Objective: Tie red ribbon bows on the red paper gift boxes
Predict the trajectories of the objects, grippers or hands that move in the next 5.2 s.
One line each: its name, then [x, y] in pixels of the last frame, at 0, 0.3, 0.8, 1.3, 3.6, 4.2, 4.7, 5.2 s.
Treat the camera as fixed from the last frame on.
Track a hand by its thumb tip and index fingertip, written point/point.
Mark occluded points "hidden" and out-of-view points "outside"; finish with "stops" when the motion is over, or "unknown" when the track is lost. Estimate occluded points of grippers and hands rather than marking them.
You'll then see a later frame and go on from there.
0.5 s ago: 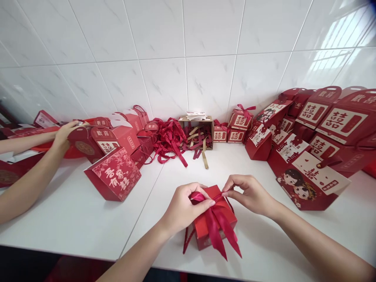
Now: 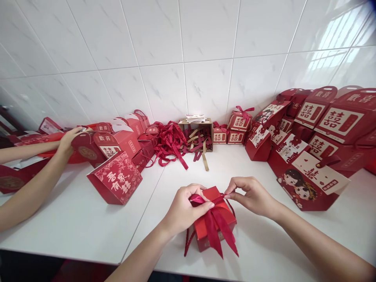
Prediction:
red gift box with ribbon bow: [214, 221] [213, 219] [209, 221] [210, 222] [223, 121] stops
left hand: [212, 204]/[203, 206] [213, 203]/[202, 203] [205, 192]/[196, 207] [200, 195]/[196, 206] unknown
right hand: [224, 195]/[228, 198] [225, 196]/[226, 198] [206, 208]/[203, 206] [208, 209]/[211, 211] unknown

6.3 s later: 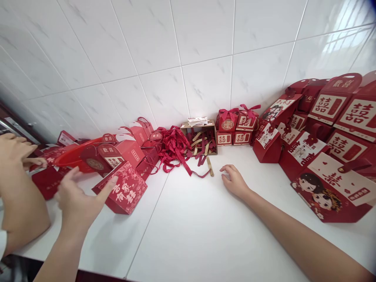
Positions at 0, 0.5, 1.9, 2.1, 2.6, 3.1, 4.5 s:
red floral gift box: [122, 189] [168, 172] stops
dark red handle strap: hidden hidden [188, 155] [184, 175] [186, 182] [192, 192] [201, 202]
right hand: [224, 175]/[220, 172] [225, 172]/[220, 171] [195, 159]/[190, 153] [197, 180]/[184, 174] [195, 189]/[191, 182] [195, 190]/[195, 192] [198, 190]/[201, 190]

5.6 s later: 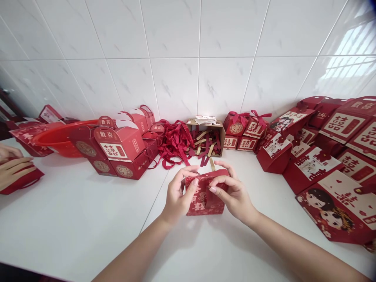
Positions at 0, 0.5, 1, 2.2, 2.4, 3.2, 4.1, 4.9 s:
red floral gift box: [206, 195] [205, 196] [207, 199] [244, 184] [252, 182] [258, 184] [258, 162] [254, 185]
dark red handle strap: [209, 193] [208, 194] [213, 193] [238, 163] [246, 176] [252, 174] [275, 196] [271, 173]
left hand: [196, 180]/[197, 178] [197, 181]/[197, 179] [199, 183]/[200, 182] [239, 147]/[238, 128] [241, 164]/[258, 164] [264, 171]/[278, 169] [263, 174]/[290, 185] [260, 176]/[265, 155]
right hand: [211, 188]/[211, 189] [210, 184]/[209, 186] [213, 181]/[214, 175] [254, 193]/[275, 191] [260, 190]/[282, 187] [270, 187]/[294, 184] [288, 178]/[285, 168] [277, 177]/[284, 180]

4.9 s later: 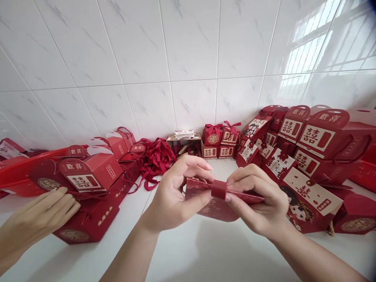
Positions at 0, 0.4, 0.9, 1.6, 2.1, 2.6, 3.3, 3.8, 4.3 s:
red floral gift box: [219, 200] [209, 200] [208, 202] [263, 174] stops
dark red handle strap: [219, 190] [213, 166] [207, 170] hidden hidden hidden hidden hidden hidden
dark red handle strap: hidden hidden hidden [186, 193] [194, 175] [219, 164] [212, 172] stops
gold handle strap: [195, 184] [195, 184] [195, 184] [195, 184] [195, 184] [196, 183] [197, 182] [197, 180] [205, 180]
left hand: [213, 193]/[211, 175] [213, 177]/[210, 159] [200, 165]/[197, 158] [179, 185]/[179, 178] [192, 182]/[195, 182] [210, 173]/[213, 174] [198, 188]/[198, 186] [196, 187]/[195, 184] [95, 164]/[64, 163]
right hand: [225, 192]/[228, 195] [218, 175]/[226, 184] [213, 178]/[222, 182] [250, 162]/[251, 162] [208, 188]/[209, 193] [220, 163]/[224, 169] [208, 183]/[207, 185] [204, 189]/[203, 188] [209, 187]/[208, 186]

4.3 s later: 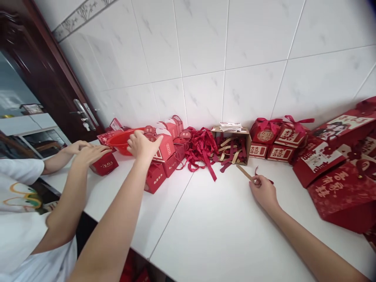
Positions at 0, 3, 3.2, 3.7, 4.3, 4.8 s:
gold handle strap: [246, 174] [246, 156] stops
red satin ribbon: hidden [284, 211] [269, 207] [261, 214] [257, 207] [258, 182]
left hand: [161, 138]/[145, 133] [230, 194]/[244, 177] [230, 173]/[243, 163] [228, 170]/[235, 170] [233, 161]/[236, 166] [221, 167]/[222, 154]
right hand: [251, 182]/[250, 180] [264, 161]/[268, 165] [254, 162]/[252, 164] [246, 173]/[252, 169] [242, 164]/[244, 164] [273, 141]/[265, 150]

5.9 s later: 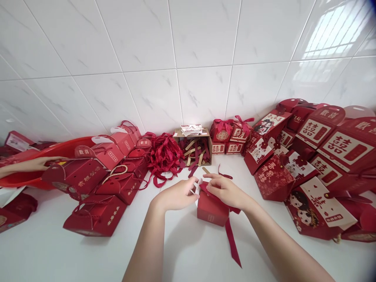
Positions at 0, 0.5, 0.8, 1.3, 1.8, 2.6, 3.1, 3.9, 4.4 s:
small red gift box with rounded flaps: [213, 205] [215, 207] [215, 208] [216, 207] [214, 207] [213, 243] [213, 234] stops
red satin ribbon: [228, 211] [228, 207] [227, 208] [223, 202] [222, 196] [222, 235] [228, 222] [214, 226] [214, 222]
left hand: [197, 195]/[201, 187] [196, 201]/[200, 194] [199, 201]/[202, 191] [188, 192]/[188, 196] [201, 183]/[200, 184] [206, 230]/[205, 235] [205, 224]/[194, 233] [194, 219]/[184, 231] [176, 233]/[178, 246]
right hand: [207, 188]/[213, 199] [209, 191]/[221, 200] [208, 191]/[217, 202] [215, 183]/[210, 178] [235, 201]/[231, 207] [222, 239]/[237, 243] [229, 225]/[244, 225] [232, 219]/[244, 228] [253, 209]/[247, 223]

